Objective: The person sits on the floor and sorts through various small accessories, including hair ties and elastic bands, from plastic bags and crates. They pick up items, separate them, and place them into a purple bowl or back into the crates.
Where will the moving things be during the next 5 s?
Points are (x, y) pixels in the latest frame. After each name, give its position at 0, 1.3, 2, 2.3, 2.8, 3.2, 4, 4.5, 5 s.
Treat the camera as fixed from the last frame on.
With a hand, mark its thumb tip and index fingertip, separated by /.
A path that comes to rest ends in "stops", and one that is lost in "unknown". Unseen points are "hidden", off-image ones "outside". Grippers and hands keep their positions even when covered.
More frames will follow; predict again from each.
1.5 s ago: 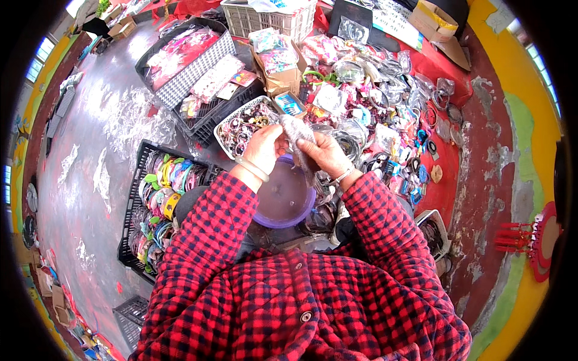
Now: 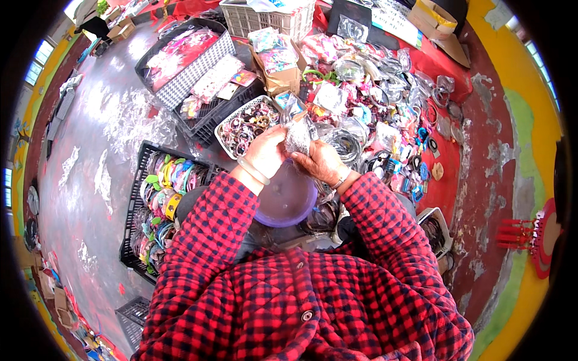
grey cleaning cloth: (298, 138) (290, 140) (288, 157) (287, 157) (348, 127) (318, 133) (330, 173) (341, 166) (330, 122)
bunch of thin brown headbands: (289, 122) (281, 120) (276, 124) (276, 128) (262, 122) (294, 141) (304, 149) (295, 145) (272, 114)
clear plastic bag: (294, 112) (290, 112) (291, 118) (295, 123) (266, 111) (299, 136) (314, 146) (321, 139) (341, 99)
left hand: (286, 125)/(299, 121) (272, 116)/(289, 115) (259, 107)/(265, 114) (262, 108)/(265, 121) (253, 108)/(258, 120) (296, 150)/(295, 148) (297, 163)/(297, 164) (282, 154)/(284, 154) (267, 114)/(276, 110)
right hand: (294, 156)/(301, 152) (291, 161)/(297, 155) (298, 169)/(297, 162) (304, 166)/(305, 159) (351, 112)/(344, 107) (316, 143)/(317, 123) (323, 136)/(322, 148) (342, 119)/(344, 139) (352, 111)/(340, 100)

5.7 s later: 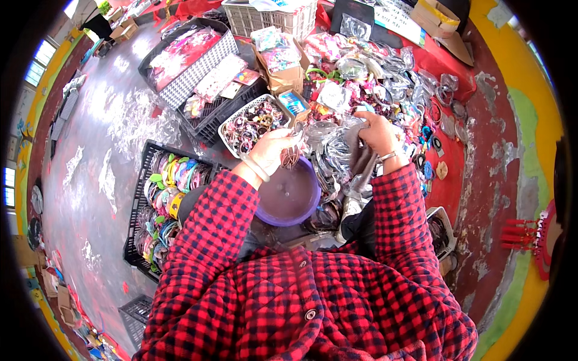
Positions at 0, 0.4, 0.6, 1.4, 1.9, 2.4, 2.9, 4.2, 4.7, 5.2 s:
grey cleaning cloth: (359, 152) (350, 146) (348, 144) (312, 137) (301, 138) (290, 157) (288, 158) (334, 144) (339, 189) (330, 193)
bunch of thin brown headbands: (291, 150) (291, 152) (296, 156) (294, 140) (293, 131) (281, 128) (287, 128) (198, 149) (182, 185) (209, 176)
clear plastic bag: (339, 128) (335, 129) (350, 92) hidden hidden hidden hidden hidden hidden hidden
left hand: (297, 136)/(302, 138) (298, 140)/(303, 142) (304, 147)/(310, 145) (315, 145)/(321, 131) (287, 121)/(300, 123) (275, 114)/(286, 118) (282, 118)/(290, 125) (187, 140)/(195, 140) (174, 195)/(169, 188) (209, 181)/(204, 180)
right hand: (361, 133)/(357, 118) (354, 126)/(349, 118) (353, 115)/(348, 102) (335, 120)/(329, 115) (301, 145)/(304, 141) (295, 159)/(290, 154) (298, 157)/(307, 153) (343, 148)/(344, 147) (343, 180)/(350, 176) (334, 184)/(340, 180)

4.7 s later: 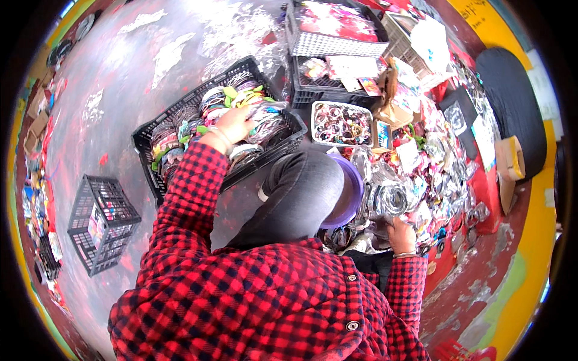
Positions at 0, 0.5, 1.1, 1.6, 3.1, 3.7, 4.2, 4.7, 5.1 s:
grey cleaning cloth: (381, 229) (372, 226) (372, 225) (370, 222) (361, 244) hidden hidden hidden (428, 241)
bunch of thin brown headbands: (269, 122) (283, 132) (281, 132) (278, 129) hidden hidden hidden hidden hidden
black headband with lavender bow: hidden hidden hidden hidden (407, 234) (407, 234) (400, 231) (409, 237) (443, 216)
left hand: (255, 123)/(252, 113) (281, 136)/(275, 132) (272, 139)/(273, 137) (272, 142)/(272, 140) (267, 120)/(262, 125) (399, 190)/(394, 199) (381, 190)/(374, 196) (381, 193)/(374, 198) (399, 183)/(396, 193)
right hand: (389, 225)/(395, 226) (381, 223)/(386, 223) (379, 223)/(385, 222) (375, 226)/(382, 225) (375, 239)/(375, 239) (407, 254)/(407, 251) (384, 246)/(386, 243) (403, 246)/(405, 245) (427, 231)/(429, 229)

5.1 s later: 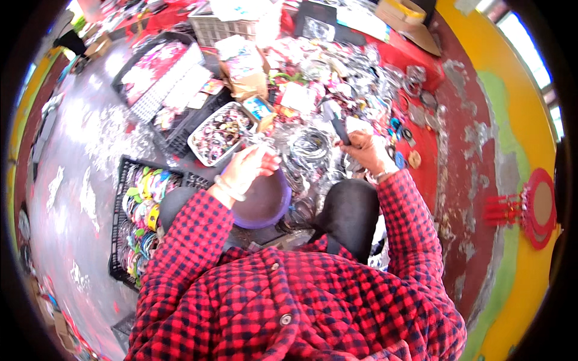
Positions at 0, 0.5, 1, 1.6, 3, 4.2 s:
grey cleaning cloth: (354, 155) (307, 154) (303, 113) (278, 143) (300, 130) (261, 145)
black headband with lavender bow: (338, 125) (237, 119) (269, 138) (255, 137) (244, 134) (241, 137)
left hand: (259, 146)/(270, 154) (249, 143)/(255, 140) (273, 172)/(273, 169) (268, 168)/(271, 165) (252, 147)/(255, 130) (262, 157)/(265, 131)
right hand: (343, 149)/(343, 145) (306, 121)/(302, 119) (307, 112)/(311, 96) (277, 144)/(272, 132) (308, 113)/(310, 104) (267, 146)/(260, 134)

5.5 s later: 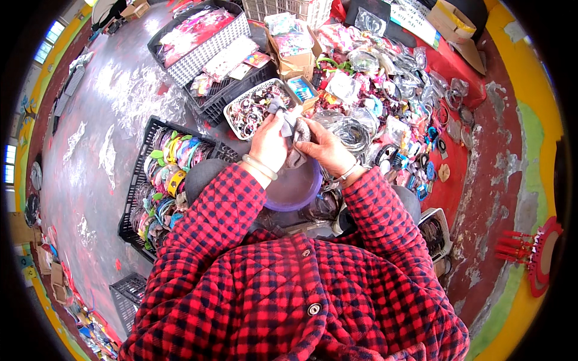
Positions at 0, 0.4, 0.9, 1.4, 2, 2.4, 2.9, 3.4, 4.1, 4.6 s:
grey cleaning cloth: (299, 140) (302, 139) (308, 138) (314, 139) (312, 139) (309, 139) (314, 133) (300, 146) (300, 144) (305, 140)
black headband with lavender bow: (284, 117) (284, 119) (289, 115) (295, 123) (293, 122) (288, 121) (293, 114) (276, 126) (292, 117) (292, 115)
left hand: (278, 111)/(296, 106) (275, 111)/(298, 107) (284, 115)/(299, 109) (286, 116)/(295, 118) (291, 122)/(300, 125) (278, 110)/(286, 111) (280, 112)/(293, 112) (263, 104)/(274, 110) (265, 103)/(267, 117) (262, 101)/(285, 107)
right hand: (299, 143)/(297, 120) (301, 151)/(298, 128) (302, 141)/(300, 130) (315, 144)/(303, 131) (308, 137)/(306, 124) (302, 144)/(299, 130) (308, 139)/(304, 122) (296, 156)/(294, 141) (308, 147)/(300, 136) (316, 143)/(308, 133)

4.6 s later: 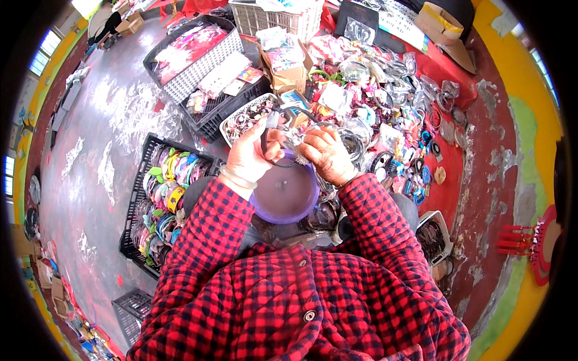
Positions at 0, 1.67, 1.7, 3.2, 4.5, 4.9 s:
grey cleaning cloth: (300, 153) (318, 150) (316, 152) (342, 133) (305, 165) (311, 143)
black headband with lavender bow: (285, 131) (293, 139) (293, 138) (295, 118) (293, 136) (296, 135)
left hand: (256, 118)/(279, 123) (300, 156)/(304, 151) (298, 155)/(302, 151) (292, 144)/(294, 134) (296, 151)/(302, 133) (300, 153)/(306, 137)
right hand: (311, 156)/(302, 147) (320, 142)/(314, 133) (318, 145)/(311, 136) (349, 120)/(351, 108) (305, 152)/(299, 142) (315, 144)/(310, 133)

